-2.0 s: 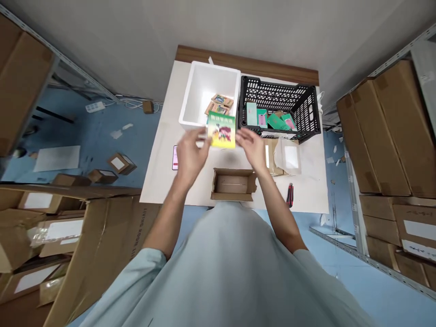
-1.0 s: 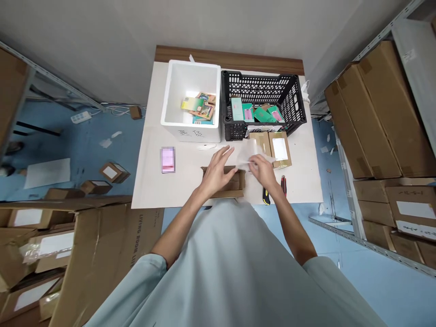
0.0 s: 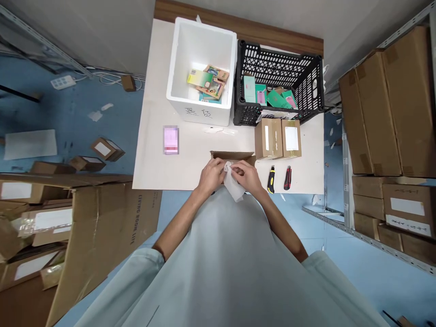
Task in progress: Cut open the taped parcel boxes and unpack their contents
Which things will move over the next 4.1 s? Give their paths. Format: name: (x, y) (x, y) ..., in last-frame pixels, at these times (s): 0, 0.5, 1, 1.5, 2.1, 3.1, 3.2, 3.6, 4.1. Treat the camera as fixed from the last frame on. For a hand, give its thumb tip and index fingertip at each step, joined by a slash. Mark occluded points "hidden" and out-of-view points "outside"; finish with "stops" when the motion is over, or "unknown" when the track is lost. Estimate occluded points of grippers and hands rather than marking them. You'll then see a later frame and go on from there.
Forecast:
open cardboard box: (232, 163) (232, 163) (232, 163) (231, 166) (258, 194) (270, 219) stops
translucent white packing wrap: (234, 183) (231, 177) (228, 166) (231, 166) (231, 166) hidden hidden hidden hidden
left hand: (224, 169)/(228, 170) (220, 164)/(226, 162) (215, 167)/(218, 162) (212, 172)/(211, 175) (237, 181)/(234, 185) (295, 220)/(293, 221) (289, 211)/(287, 212) (254, 183)/(254, 184) (226, 167)/(228, 169)
right hand: (232, 171)/(228, 169) (235, 186)/(224, 170) (237, 170)/(231, 159) (254, 175)/(253, 176) (278, 223)/(275, 227) (312, 246)/(311, 242) (309, 230)/(308, 226) (274, 164)/(280, 159) unknown

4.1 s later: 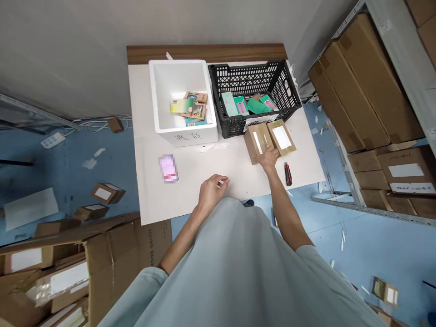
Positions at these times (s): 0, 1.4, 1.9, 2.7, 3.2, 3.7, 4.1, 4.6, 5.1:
long taped cardboard parcel: hidden (230, 179) (229, 178) (233, 183) (232, 181) (231, 180) (228, 182) (229, 182) (243, 175)
left hand: (227, 180)/(229, 181) (219, 187)/(215, 185) (212, 189)/(214, 189) (212, 188)/(213, 186) (209, 195)/(211, 195) (220, 194)/(218, 189) (214, 188)/(213, 187) (213, 192)/(212, 191) (245, 193)/(248, 187)

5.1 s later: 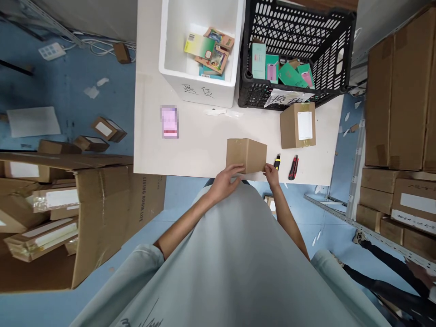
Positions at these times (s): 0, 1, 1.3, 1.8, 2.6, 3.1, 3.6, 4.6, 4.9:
long taped cardboard parcel: (246, 155) (222, 154) (215, 153) (231, 155) (232, 158) (232, 156) (227, 155) stops
taped parcel with wide white label: (298, 125) (298, 125) (298, 125) (298, 125) (298, 125) (298, 125) (292, 126) (276, 119) (276, 119)
left hand: (242, 176)/(248, 170) (199, 163)/(196, 161) (196, 161)/(192, 161) (217, 164)/(211, 162) (211, 157)/(210, 153) (235, 145)/(236, 136) (265, 146)/(269, 140) (211, 155)/(206, 145) (211, 156)/(211, 149)
right hand: (265, 163)/(263, 164) (232, 173)/(229, 173) (216, 178)/(211, 174) (251, 171)/(249, 164) (253, 157)/(251, 157) (280, 144)/(287, 139) (283, 144)/(300, 133) (273, 167)/(281, 163) (271, 169)/(274, 165)

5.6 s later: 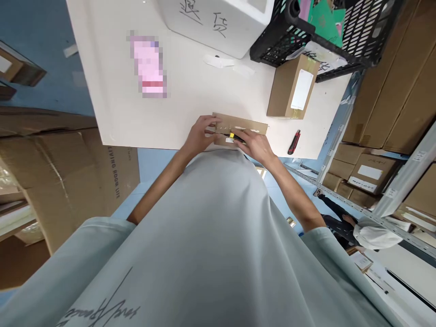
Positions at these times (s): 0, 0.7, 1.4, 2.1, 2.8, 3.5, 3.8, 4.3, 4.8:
long taped cardboard parcel: (238, 132) (236, 132) (239, 131) (242, 130) (242, 132) (257, 129) (258, 135) stops
yellow and black utility knife: (236, 138) (233, 136) (231, 133) (262, 134) (275, 140) (285, 140) (278, 144) (260, 152) (250, 150)
left hand: (222, 135)/(221, 121) (224, 136)/(222, 122) (222, 134)/(221, 120) (220, 132)/(217, 118) (221, 131)/(215, 118) (228, 134)/(221, 125) (235, 121)/(230, 120) (250, 128)/(243, 123) (246, 129)/(243, 122)
right hand: (233, 139)/(231, 131) (232, 137)/(230, 128) (230, 133)/(229, 126) (266, 136)/(258, 131) (273, 141)/(269, 138) (277, 140)/(272, 134) (272, 143)/(267, 134) (253, 155)/(252, 138) (243, 153)/(244, 138)

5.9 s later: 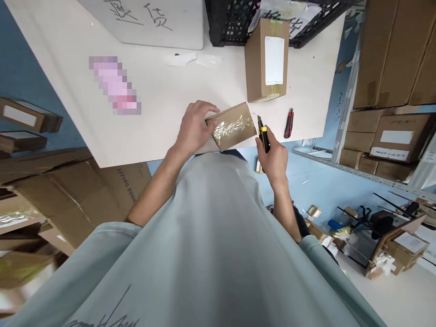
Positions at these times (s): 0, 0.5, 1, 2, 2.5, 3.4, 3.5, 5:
long taped cardboard parcel: (232, 126) (230, 123) (226, 122) (227, 124) (226, 124) (218, 128) (217, 129) (238, 129)
yellow and black utility knife: (264, 136) (260, 130) (255, 126) (261, 145) (254, 129) (251, 125) (244, 127) (231, 132)
left hand: (219, 121)/(221, 114) (247, 127)/(249, 116) (246, 126)/(245, 116) (243, 128)/(242, 118) (244, 127)/(243, 118) (211, 141)/(213, 125) (206, 144)/(206, 126) (219, 134)/(219, 126)
right hand: (257, 138)/(263, 124) (255, 133)/(256, 118) (250, 127)/(250, 113) (260, 148)/(259, 136) (254, 131)/(254, 120) (246, 117)/(244, 123) (241, 116)/(238, 123) (229, 134)/(231, 128)

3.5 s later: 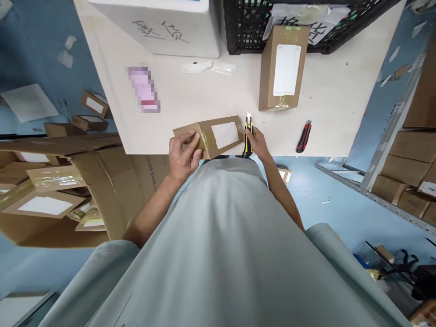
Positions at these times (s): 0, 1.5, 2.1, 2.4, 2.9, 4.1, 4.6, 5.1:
long taped cardboard parcel: (211, 138) (239, 139) (240, 138) (242, 138) (237, 138) stops
yellow and black utility knife: (248, 136) (232, 140) (251, 139) (286, 143) (273, 141) (263, 140) (231, 156) (230, 154)
left hand: (199, 151)/(200, 134) (221, 141)/(222, 132) (220, 141)/(222, 132) (219, 142)/(221, 132) (215, 140)/(213, 132) (219, 125)/(220, 121) (225, 127)/(223, 125) (225, 128)/(223, 125)
right hand: (244, 125)/(244, 131) (228, 143)/(233, 137) (254, 143)/(253, 136) (281, 144)/(283, 141) (267, 141)/(266, 138) (256, 140)/(260, 124) (220, 154)/(228, 139) (219, 152)/(226, 137)

